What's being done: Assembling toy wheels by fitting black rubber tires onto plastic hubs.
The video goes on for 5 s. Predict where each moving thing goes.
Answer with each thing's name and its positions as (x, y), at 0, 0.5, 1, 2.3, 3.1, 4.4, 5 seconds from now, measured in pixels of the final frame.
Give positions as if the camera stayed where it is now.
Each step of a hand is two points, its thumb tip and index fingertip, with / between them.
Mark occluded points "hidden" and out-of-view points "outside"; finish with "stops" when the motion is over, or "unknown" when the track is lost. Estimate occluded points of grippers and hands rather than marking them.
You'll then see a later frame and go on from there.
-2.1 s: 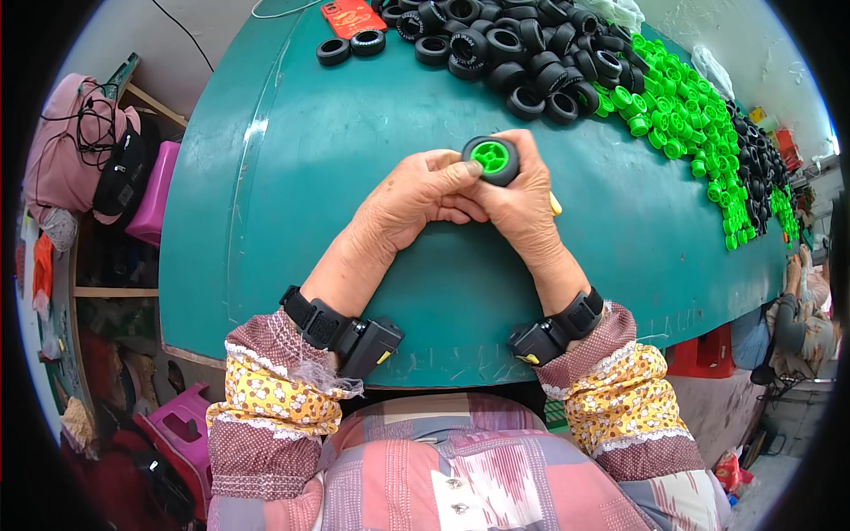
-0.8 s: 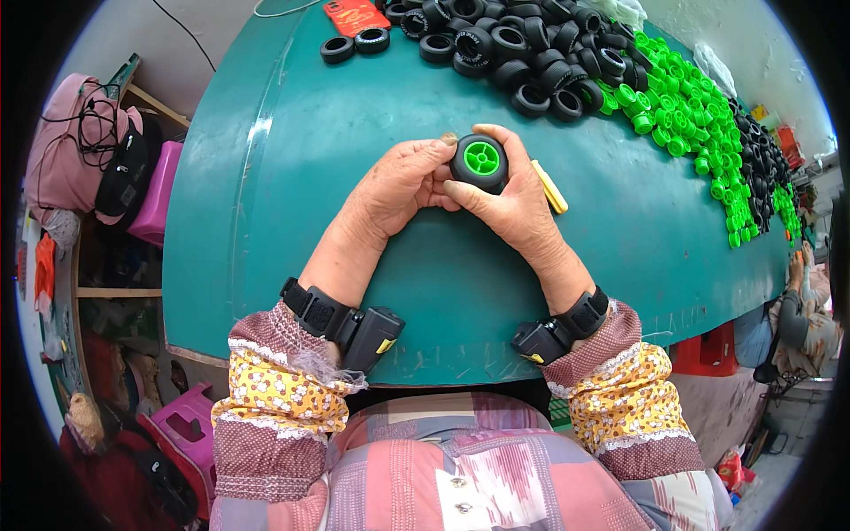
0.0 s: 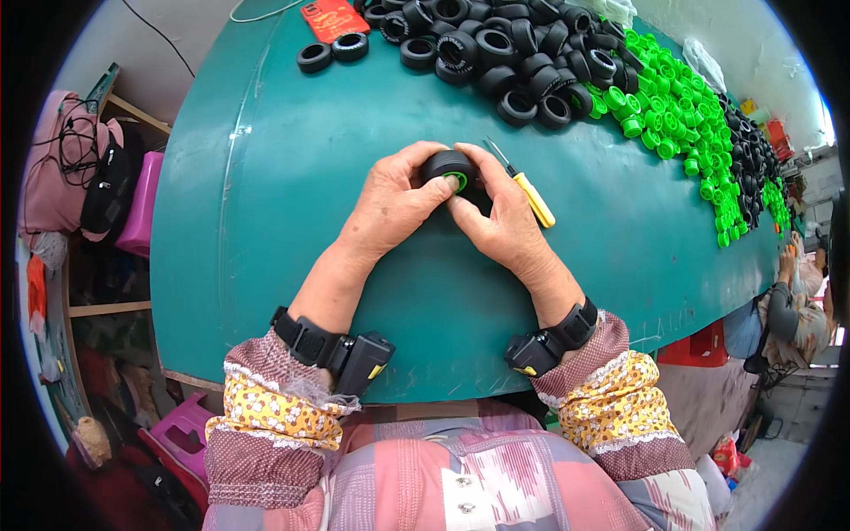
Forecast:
toy wheel with black tire and green hub: (449, 173) (459, 172) (449, 166) (468, 186) hidden hidden hidden
left hand: (458, 181)/(457, 162) (450, 200)/(439, 146) (451, 202)/(455, 140) (423, 146)/(438, 164) (418, 148)/(424, 150) (442, 158)/(437, 145) (425, 160)/(429, 155)
right hand: (447, 203)/(460, 155) (475, 194)/(476, 166) (462, 195)/(456, 141) (481, 190)/(471, 187) (699, 305)/(692, 301) (425, 201)/(439, 143) (619, 143)/(641, 139)

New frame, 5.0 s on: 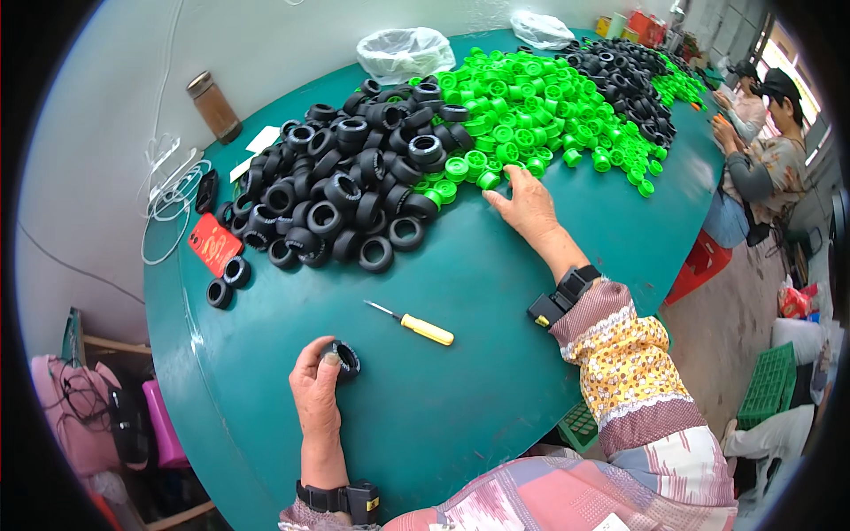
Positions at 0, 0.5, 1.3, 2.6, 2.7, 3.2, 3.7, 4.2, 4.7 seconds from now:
black rubber tire: (343, 360) (339, 354) (318, 347) (326, 358) (325, 358) (318, 360) (317, 367) (323, 364) (328, 359)
green plastic hub: hidden (483, 187) (334, 329) (340, 326) (338, 330) (333, 354) (321, 356) (326, 354) (326, 351)
left hand: (328, 350)/(332, 338) (324, 344)/(331, 329) (283, 334)/(313, 336) (340, 368)/(313, 339) (339, 372)/(313, 341) (291, 340)/(321, 338) (299, 346)/(319, 335) (304, 344)/(323, 335) (299, 338)/(327, 333)
right hand: (488, 195)/(507, 172) (483, 203)/(489, 177) (334, 341)/(332, 316) (346, 316)/(335, 321) (342, 319)/(334, 324) (333, 368)/(338, 346) (327, 361)/(324, 346) (330, 355)/(331, 344) (331, 347)/(333, 343)

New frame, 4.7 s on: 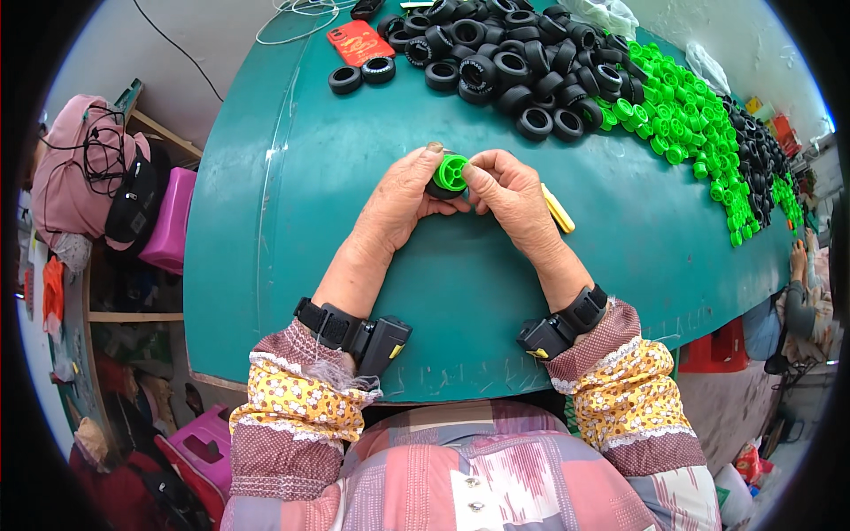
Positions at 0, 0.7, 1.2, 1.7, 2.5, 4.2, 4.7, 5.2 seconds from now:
black rubber tire: (444, 185) (448, 168) (451, 167) (456, 166) (461, 177) (459, 181) (483, 171) (461, 163)
green plastic hub: (452, 173) (457, 173) (458, 177) (461, 174) (463, 162) hidden hidden (468, 164)
left hand: (434, 145)/(458, 161) (464, 162)/(463, 158) (468, 177)/(465, 156) (469, 169)/(467, 154) (461, 191)/(462, 158) (473, 170)/(459, 167) (483, 169)/(470, 172) (455, 144)/(453, 149)
right hand: (468, 167)/(463, 170) (470, 163)/(468, 155) (462, 173)/(455, 164) (465, 166)/(457, 162) (476, 155)/(458, 156) (477, 169)/(451, 180) (495, 165)/(473, 177) (473, 161)/(458, 171)

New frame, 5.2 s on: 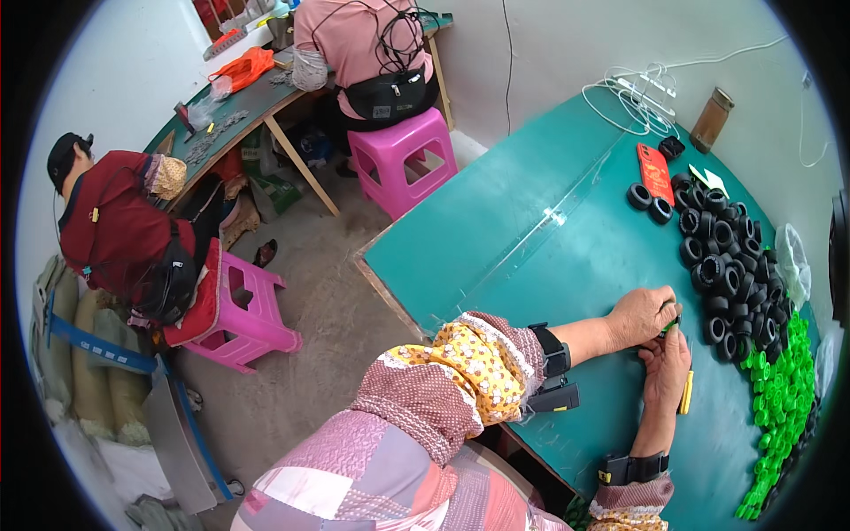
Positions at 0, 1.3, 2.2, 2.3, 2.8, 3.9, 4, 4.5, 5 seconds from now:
black rubber tire: (668, 320) (648, 337) (648, 361) (652, 353) (673, 332) (666, 328) (663, 323) (636, 286) hidden
green plastic hub: (671, 324) (647, 339) (648, 359) (654, 349) (674, 329) (664, 326) (662, 321) hidden hidden
left hand: (676, 306)/(669, 307) (664, 317)/(656, 319) (671, 340)/(653, 346) (676, 329)/(662, 337) (690, 307)/(680, 307) (683, 308)/(673, 314) (680, 303)/(670, 309) (656, 282)/(648, 275) (696, 505)/(718, 496)
right hand: (676, 325)/(661, 323) (665, 334)/(648, 331) (669, 348)/(648, 352) (675, 337)/(658, 339) (691, 321)/(673, 314) (680, 323)/(664, 323) (679, 319)/(663, 322) (691, 476)/(694, 464) outside

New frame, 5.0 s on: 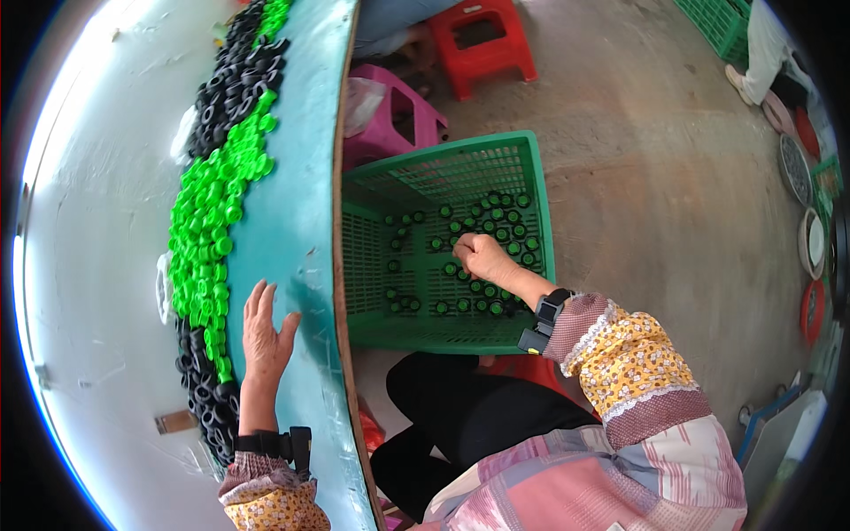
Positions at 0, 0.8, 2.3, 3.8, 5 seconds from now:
white paper tissue: hidden hidden (397, 104) (401, 111) (427, 114)
left hand: (295, 315)/(271, 289) (326, 279)/(303, 246) (331, 289)/(303, 253) (332, 283)/(304, 253) (336, 263)/(308, 232)
right hand: (457, 246)/(456, 254) (391, 155)/(392, 148) (392, 133)/(393, 130) (398, 129)/(402, 126) (449, 100)/(447, 99)

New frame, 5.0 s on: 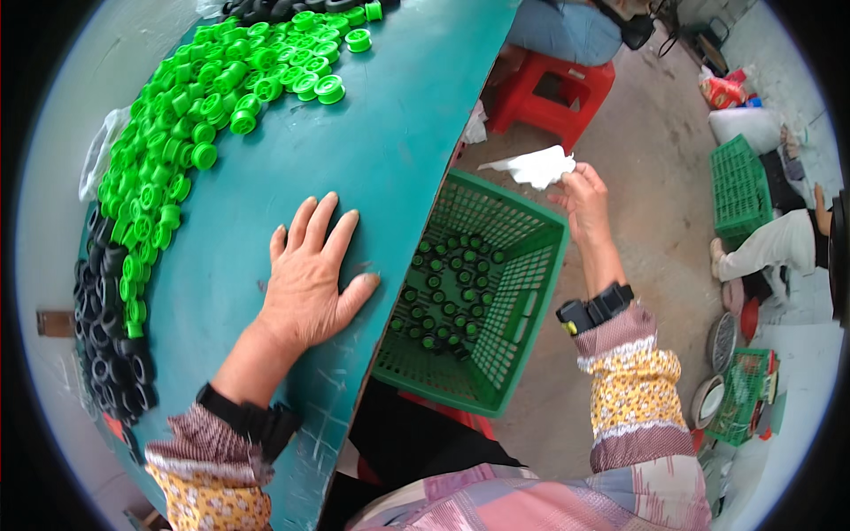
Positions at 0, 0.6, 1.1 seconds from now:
white paper tissue: (534, 166) (183, 449) (191, 473)
left hand: (367, 280)/(344, 216) (174, 448)/(181, 438) (189, 474)/(188, 464)
right hand: (564, 173)/(562, 170) (186, 450)/(172, 436) (197, 476)/(190, 475)

